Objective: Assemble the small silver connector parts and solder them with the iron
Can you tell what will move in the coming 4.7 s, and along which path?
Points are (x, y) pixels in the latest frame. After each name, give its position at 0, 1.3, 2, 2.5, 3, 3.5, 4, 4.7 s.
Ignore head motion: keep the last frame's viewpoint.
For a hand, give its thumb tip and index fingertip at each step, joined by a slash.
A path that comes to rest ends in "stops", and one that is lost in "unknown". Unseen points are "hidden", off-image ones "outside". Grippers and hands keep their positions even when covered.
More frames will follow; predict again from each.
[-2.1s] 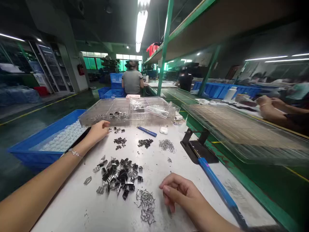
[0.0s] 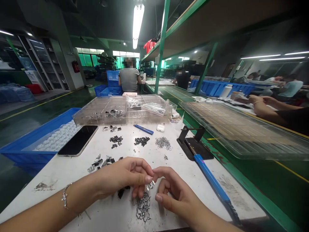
small silver connector shell: (151, 184) (160, 177) (159, 178) (157, 178) (158, 181) (159, 180) (160, 180) (158, 172)
tiny black plastic insert: hidden (114, 142) (123, 139) (144, 167) (156, 180) hidden hidden hidden
left hand: (154, 178)/(152, 177) (117, 141)/(114, 143) (125, 139)/(122, 142) (144, 164)/(145, 165) (150, 183)/(157, 184) (149, 185)/(161, 185) (152, 182)/(163, 186) (145, 181)/(144, 182)
right hand: (157, 195)/(154, 173) (161, 175)/(153, 174) (158, 180)/(152, 177) (159, 179)/(155, 185) (159, 181)/(156, 189) (160, 180)/(158, 188) (160, 179)/(157, 186) (162, 172)/(159, 180)

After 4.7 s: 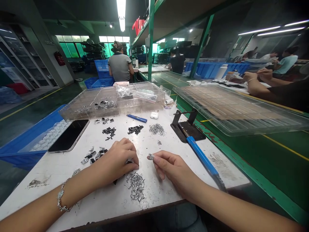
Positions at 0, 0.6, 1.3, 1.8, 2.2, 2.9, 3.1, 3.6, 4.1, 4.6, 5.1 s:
small silver connector shell: (150, 157) (149, 158) (149, 160) (148, 164) (148, 164) (146, 169) (146, 170) (148, 167) (146, 174) (150, 167) (148, 160)
left hand: (139, 167)/(139, 167) (139, 157)/(139, 159) (144, 163)/(144, 158) (145, 165)/(143, 161) (144, 161)/(146, 160) (142, 165)/(147, 167) (142, 166)/(148, 169) (143, 166)/(147, 169) (142, 170)/(145, 174) (145, 167)/(148, 169) (145, 162)/(146, 163)
right hand: (154, 156)/(152, 164) (153, 157)/(152, 166) (152, 161)/(151, 168) (150, 164)/(147, 169) (151, 164)/(149, 169) (148, 170)/(149, 174) (148, 171)/(149, 177) (149, 168)/(150, 174) (147, 175)/(149, 179) (148, 172)/(150, 171) (152, 159)/(147, 168)

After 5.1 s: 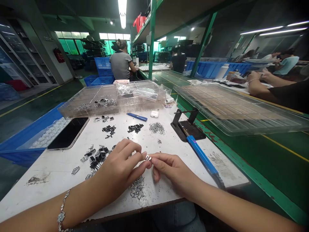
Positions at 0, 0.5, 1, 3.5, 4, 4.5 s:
blue soldering iron: (195, 146) (195, 146) (195, 146) (195, 146) (198, 149) (211, 162)
small silver connector shell: (148, 159) (142, 153) (143, 153) (133, 144) (120, 132) (122, 131)
left hand: (145, 161)/(146, 162) (142, 158)/(145, 155) (142, 158)/(142, 158) (134, 146)/(133, 148) (117, 134)/(121, 136) (119, 132)/(123, 131)
right hand: (152, 157)/(147, 166) (148, 172)/(138, 152) (149, 175)/(140, 153) unknown

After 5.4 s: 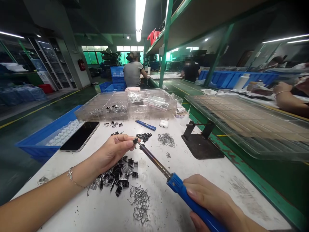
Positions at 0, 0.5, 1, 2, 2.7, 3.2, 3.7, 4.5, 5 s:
blue soldering iron: hidden hidden (180, 190) (179, 189) (190, 189) (210, 171) (207, 168) stops
small silver connector shell: (135, 141) (136, 142) (135, 141) (136, 143) (125, 128) (123, 128) (142, 159) (158, 178) (157, 174)
left hand: (135, 142)/(136, 141) (134, 143)/(135, 143) (134, 143)/(135, 140) (136, 147)/(136, 142) (123, 129)/(126, 127) (121, 128)/(125, 128) (141, 162)/(148, 151) (144, 156)/(146, 150) (136, 147)/(136, 151)

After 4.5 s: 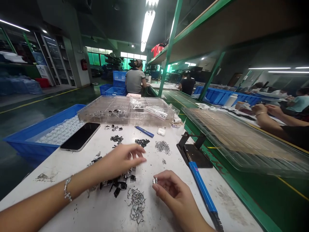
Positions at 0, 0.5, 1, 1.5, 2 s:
tiny black plastic pin: hidden hidden (151, 170) (153, 179) (154, 181)
left hand: (144, 160)/(145, 155) (135, 151)/(135, 156) (150, 165)/(151, 170) (153, 178)/(152, 179) (156, 178)/(154, 178)

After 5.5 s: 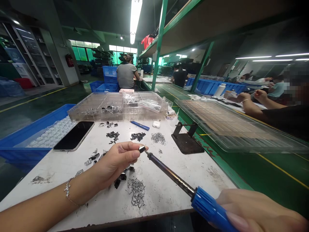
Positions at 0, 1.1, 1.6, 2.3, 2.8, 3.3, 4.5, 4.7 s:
blue soldering iron: hidden (201, 166) (193, 158) (194, 161) stops
small silver connector shell: (142, 149) (141, 147) (143, 162) (151, 169) (157, 174) (155, 177) (159, 177) (158, 177)
left hand: (140, 152)/(141, 150) (139, 149)/(140, 147) (141, 164)/(145, 164) (147, 185)/(156, 191) (136, 175)/(139, 173) (146, 165)/(150, 164) (168, 141)/(169, 142) (170, 142)/(168, 140)

